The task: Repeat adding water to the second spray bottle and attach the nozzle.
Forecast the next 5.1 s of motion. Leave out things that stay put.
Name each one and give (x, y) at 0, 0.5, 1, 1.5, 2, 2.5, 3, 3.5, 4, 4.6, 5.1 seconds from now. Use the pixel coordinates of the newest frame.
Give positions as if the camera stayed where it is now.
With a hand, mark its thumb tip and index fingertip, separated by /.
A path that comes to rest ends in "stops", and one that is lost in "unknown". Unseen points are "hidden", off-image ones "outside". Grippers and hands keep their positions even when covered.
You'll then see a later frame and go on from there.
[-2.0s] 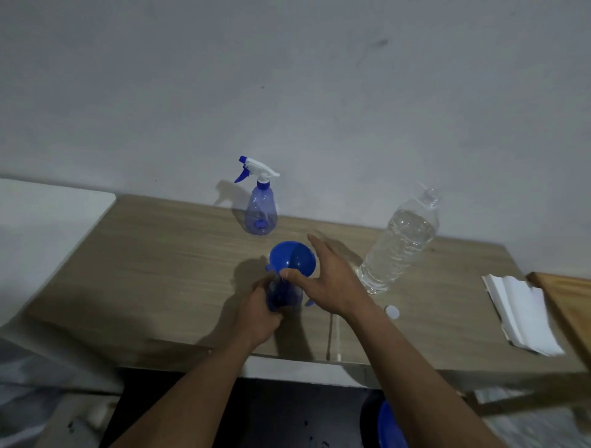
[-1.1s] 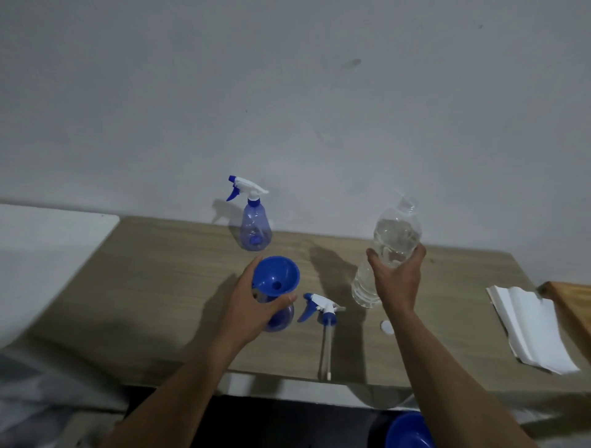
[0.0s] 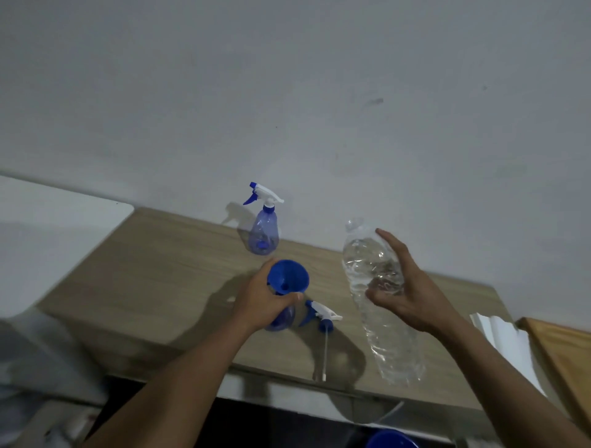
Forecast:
blue plastic funnel: (288, 277) (287, 277) (286, 277) (288, 278) (288, 278) (289, 277) (290, 276) (288, 276) (285, 272) (284, 272) (313, 252)
large clear water bottle: (380, 300) (378, 339) (386, 340) (363, 323) (378, 281) (384, 270) stops
left hand: (303, 297)/(290, 265) (302, 297)/(285, 261) (302, 298)/(285, 259) (300, 299)/(292, 267) (304, 297)/(289, 262) (304, 298)/(289, 262) (304, 298)/(292, 261) (299, 303)/(294, 261) (289, 316)/(269, 270) (283, 321)/(281, 299) (286, 317)/(280, 303)
right hand: (366, 291)/(376, 230) (357, 323)/(337, 266) (356, 323)/(331, 267) (348, 317)/(338, 258) (366, 275)/(405, 236) (375, 262)/(415, 247) (379, 253)/(444, 239) (349, 225)/(408, 201) (273, 279)/(291, 241) (272, 290)/(283, 254) (308, 261)/(324, 243)

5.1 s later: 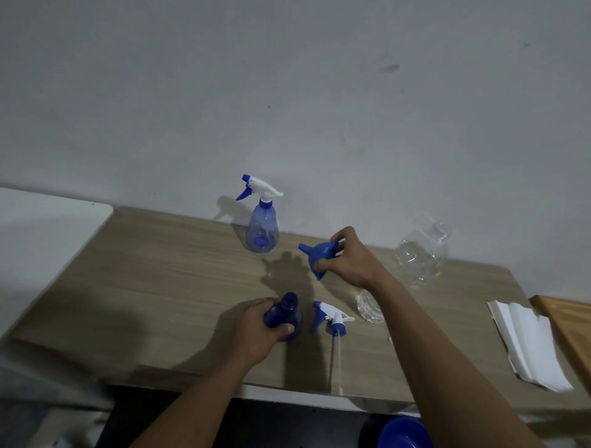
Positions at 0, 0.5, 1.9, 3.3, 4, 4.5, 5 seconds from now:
blue plastic funnel: (321, 256) (310, 277) stops
white and blue spray nozzle with tube: (331, 314) (331, 314) (324, 218) (292, 279) (299, 286) stops
left hand: (294, 330)/(287, 312) (292, 329)/(287, 305) (288, 328)/(284, 308) (283, 328)/(283, 303) (284, 328)/(286, 313) (281, 327)/(286, 304) (278, 328)/(282, 315)
right hand: (316, 267)/(332, 242) (306, 289)/(318, 267) (318, 229)/(334, 215) (287, 303)/(296, 296) (280, 303)/(289, 296) (285, 305)/(288, 299) (281, 303)/(290, 296)

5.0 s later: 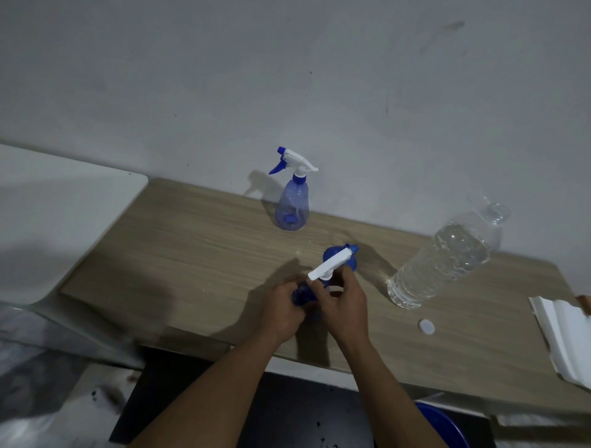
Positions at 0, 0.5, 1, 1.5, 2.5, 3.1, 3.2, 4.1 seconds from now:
round dark blue spray bottle: (307, 296) (308, 297) (307, 296) (307, 297) (300, 360) (283, 403) (284, 403) (292, 407)
white and blue spray nozzle with tube: (331, 264) (331, 264) (330, 263) (331, 263) (292, 281) (247, 318) (248, 318) (252, 320)
left hand: (307, 305)/(312, 292) (310, 305)/(313, 282) (312, 305)/(314, 279) (309, 303)/(313, 279) (216, 306)/(201, 286) (175, 309)/(156, 284) (175, 309)/(152, 288) (173, 309)/(150, 290)
right hand: (313, 279)/(323, 273) (317, 276)/(321, 272) (316, 277)/(324, 271) (315, 276)/(319, 276) (281, 292)/(282, 299) (229, 328)/(239, 334) (232, 330)/(243, 332) (233, 337)/(250, 334)

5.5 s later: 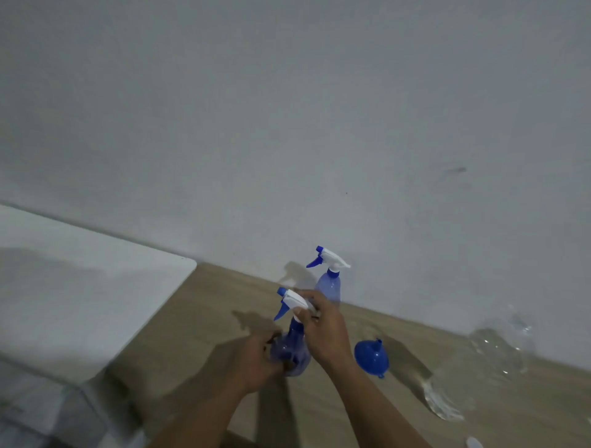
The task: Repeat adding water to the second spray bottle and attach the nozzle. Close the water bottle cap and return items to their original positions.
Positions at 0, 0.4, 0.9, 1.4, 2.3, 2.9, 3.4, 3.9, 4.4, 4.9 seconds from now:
round dark blue spray bottle: (291, 353) (276, 307) (278, 293) stops
white and blue spray nozzle with tube: (295, 301) (270, 271) (276, 256) (282, 259) stops
small white bottle cap: (474, 442) hidden hidden hidden hidden (590, 323) (531, 319) (537, 322) (533, 322) (534, 318)
left hand: (291, 367)/(285, 344) (274, 310)/(272, 295) (282, 295)/(274, 283) (289, 315)/(285, 308) (500, 401)/(456, 331) (527, 395)/(480, 339) (516, 398)/(478, 343) (510, 395)/(474, 342) (511, 393)/(470, 337) (513, 390)/(465, 334)
right hand: (299, 310)/(295, 297) (282, 272)/(276, 265) (287, 271)/(291, 244) (328, 290)/(326, 291) outside/(474, 438) outside/(572, 313) (533, 322)/(523, 321) (525, 319)/(525, 313) (520, 320)/(517, 316) (522, 314)/(514, 310)

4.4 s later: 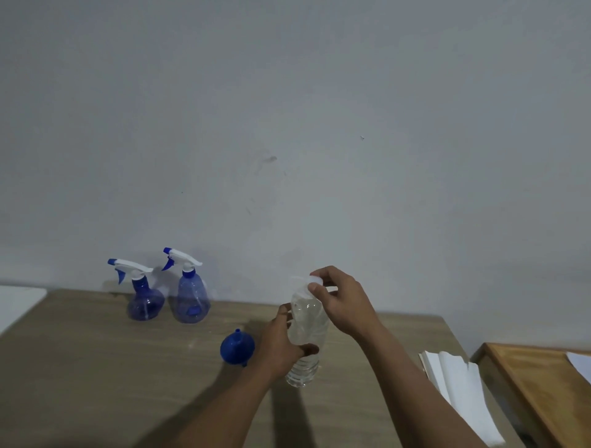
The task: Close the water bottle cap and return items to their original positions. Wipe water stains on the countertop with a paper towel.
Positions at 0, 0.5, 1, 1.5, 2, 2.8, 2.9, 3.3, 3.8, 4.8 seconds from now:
blue plastic funnel: (237, 347) (237, 347) (241, 343) (247, 339) (238, 315) (237, 308) (231, 309) stops
large clear water bottle: (307, 333) (307, 330) (306, 327) (294, 302) (277, 276) stops
small white bottle cap: (314, 282) (314, 278) (313, 278) (298, 256) (280, 234) stops
white paper towel sheet: (464, 395) (464, 395) (464, 395) (464, 395) (464, 395) (464, 395) (464, 395) (464, 395) (463, 402) (462, 409)
left hand: (321, 348)/(298, 307) (323, 345)/(296, 305) (246, 354)/(232, 324) (246, 327)/(244, 323) (237, 301)/(234, 299) (240, 308)/(233, 303) (256, 309)/(250, 306) (369, 338)/(367, 327) (467, 380)/(472, 376) (491, 379)/(487, 381)
right hand: (310, 283)/(312, 279) (308, 277)/(313, 275) (285, 345)/(314, 318) (276, 318)/(298, 299) (261, 290)/(283, 274) (286, 307)/(315, 283) (303, 312)/(327, 291) (408, 364)/(426, 352) (480, 411)/(488, 411) (503, 418)/(500, 420)

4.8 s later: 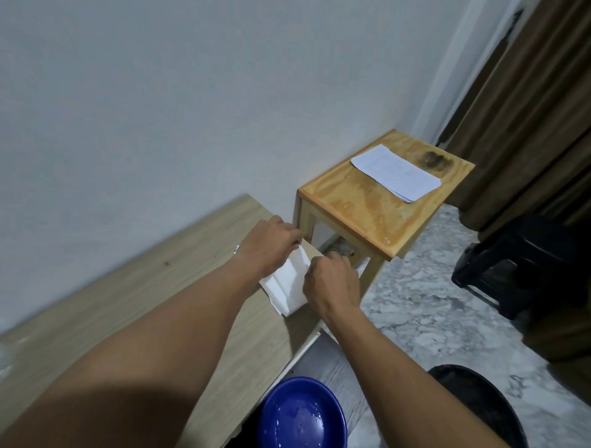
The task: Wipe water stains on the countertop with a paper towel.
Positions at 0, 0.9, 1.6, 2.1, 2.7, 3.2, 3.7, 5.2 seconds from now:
white paper towel sheet: (291, 277) (130, 265) outside outside outside outside outside outside
left hand: (298, 239)/(297, 241) outside unknown
right hand: (317, 270)/(316, 271) (73, 319)/(75, 322) unknown

